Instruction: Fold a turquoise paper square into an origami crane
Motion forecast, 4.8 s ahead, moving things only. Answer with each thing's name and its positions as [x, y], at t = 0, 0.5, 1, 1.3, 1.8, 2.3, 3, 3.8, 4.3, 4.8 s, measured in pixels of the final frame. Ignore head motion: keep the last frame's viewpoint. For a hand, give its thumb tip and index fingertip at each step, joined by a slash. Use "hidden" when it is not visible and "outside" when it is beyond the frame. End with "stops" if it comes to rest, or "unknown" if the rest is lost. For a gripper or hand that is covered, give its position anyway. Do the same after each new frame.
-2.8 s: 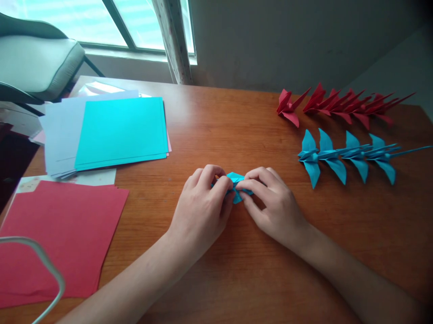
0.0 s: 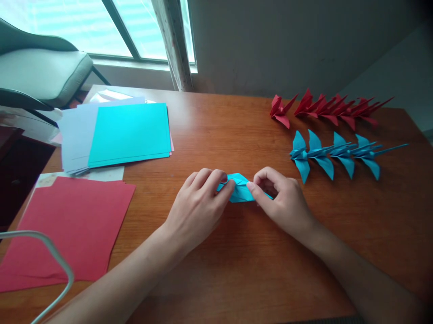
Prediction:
partly folded turquoise paper crane: [239, 187] [239, 192] [242, 185] [238, 189] [240, 187] [237, 188] [231, 183] stops
left hand: [224, 192]/[232, 185] [239, 214]/[251, 194] [233, 196]/[239, 190] [228, 196]/[234, 184] [226, 199]/[239, 192] [228, 202]/[236, 193] [221, 200]/[229, 189] [223, 189]/[227, 191] [224, 186]/[226, 188] [224, 185]/[227, 188]
right hand: [248, 186]/[255, 191] [257, 223]/[241, 186] [262, 179]/[256, 166] [251, 184]/[244, 179] [249, 182]/[249, 178] [246, 193]/[238, 190] [243, 196]/[238, 193] [242, 189]/[239, 193] [241, 186]/[238, 189] [242, 185]/[242, 190]

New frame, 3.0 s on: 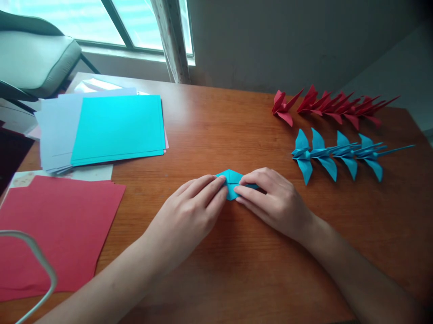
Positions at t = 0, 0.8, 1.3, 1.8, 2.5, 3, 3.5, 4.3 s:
left hand: [220, 202]/[228, 190] [222, 190]/[226, 192] [223, 188]/[225, 190] stops
right hand: [243, 198]/[238, 195] [242, 190]/[239, 195] [240, 187]/[238, 191] stops

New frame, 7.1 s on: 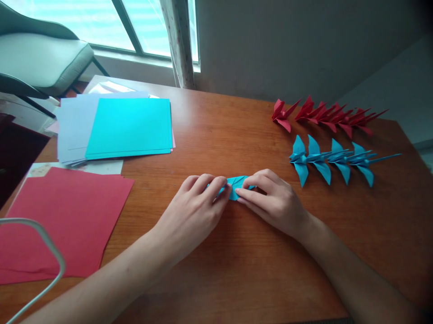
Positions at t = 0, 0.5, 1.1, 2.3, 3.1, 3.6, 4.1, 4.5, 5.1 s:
left hand: [223, 198]/[230, 188] [223, 200]/[228, 197] [226, 191]/[225, 194] stops
right hand: [243, 197]/[237, 194] [243, 198]/[237, 197] [240, 188]/[241, 195] [242, 187]/[243, 193] [242, 188]/[243, 193] [243, 188]/[243, 193] [240, 188]/[242, 193] [241, 188]/[243, 193] [251, 193]/[242, 190]

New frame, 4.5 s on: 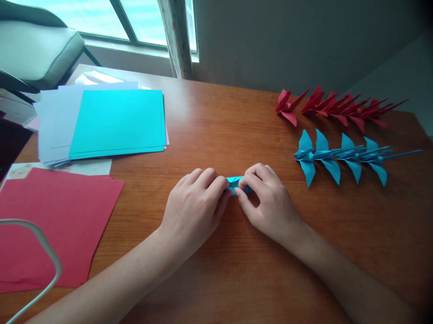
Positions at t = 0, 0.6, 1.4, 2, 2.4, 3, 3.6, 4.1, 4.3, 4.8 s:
partly folded turquoise paper crane: [233, 185] [235, 185] [230, 186] [229, 185] [229, 187] [221, 186] [242, 147] [238, 154] [235, 160] [236, 163]
left hand: [226, 189]/[222, 192] [227, 189]/[223, 191] [216, 188]/[224, 188] [217, 190]/[224, 177] [203, 195]/[224, 178] [206, 168]/[209, 152] [246, 162]/[230, 158] [243, 168]/[233, 161] [245, 169]/[233, 169] [248, 169]/[235, 172]
right hand: [241, 188]/[244, 194] [253, 194]/[242, 191] [240, 188]/[238, 193] [240, 189]/[238, 193] [246, 185]/[245, 188] [232, 179]/[232, 180] [243, 155]/[251, 149] [243, 159]/[241, 156] [236, 164]/[233, 162] [238, 165]/[243, 170]

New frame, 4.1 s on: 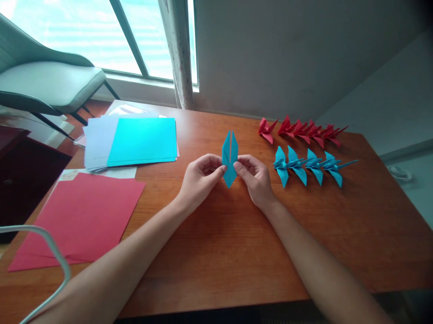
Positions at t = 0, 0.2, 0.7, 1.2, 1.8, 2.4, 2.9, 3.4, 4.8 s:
partly folded turquoise paper crane: [230, 161] [228, 165] [228, 167] [238, 178] [239, 178] [236, 179] [232, 175] [230, 173] [228, 166]
left hand: [233, 169]/[226, 167] [234, 170]/[227, 172] [235, 170]/[228, 174] [243, 184]/[237, 191] [244, 184]/[239, 191] [238, 177]/[230, 176] [234, 173]/[227, 170] [231, 173]/[227, 167] [233, 173]/[227, 173]
right hand: [233, 164]/[232, 163] [229, 168]/[227, 167] [230, 168]/[234, 173] [239, 165]/[226, 166] [243, 158]/[237, 160] [239, 161]/[234, 162] [244, 158]/[235, 171] [232, 167]/[229, 169] [232, 172]/[229, 172]

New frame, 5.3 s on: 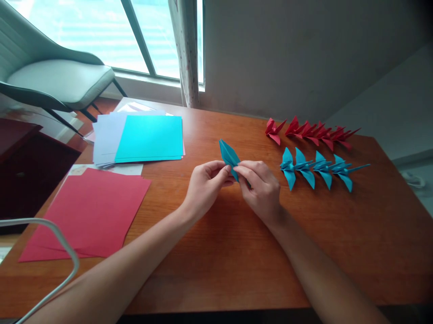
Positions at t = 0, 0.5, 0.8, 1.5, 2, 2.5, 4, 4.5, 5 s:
left hand: [240, 168]/[237, 172] [241, 167]/[241, 171] [240, 169]/[240, 169] [239, 171]/[239, 172] [235, 171]/[237, 171] [232, 173]/[234, 170] [241, 169]/[235, 170] [241, 171]/[227, 168] [239, 169]/[227, 161]
right hand: [241, 175]/[230, 172] [238, 176]/[230, 169] [238, 173]/[233, 167] [239, 173]/[234, 171] [237, 175]/[233, 170] [233, 175]/[231, 169] [241, 176]/[242, 174] [241, 174]/[241, 172] [240, 174]/[246, 160]

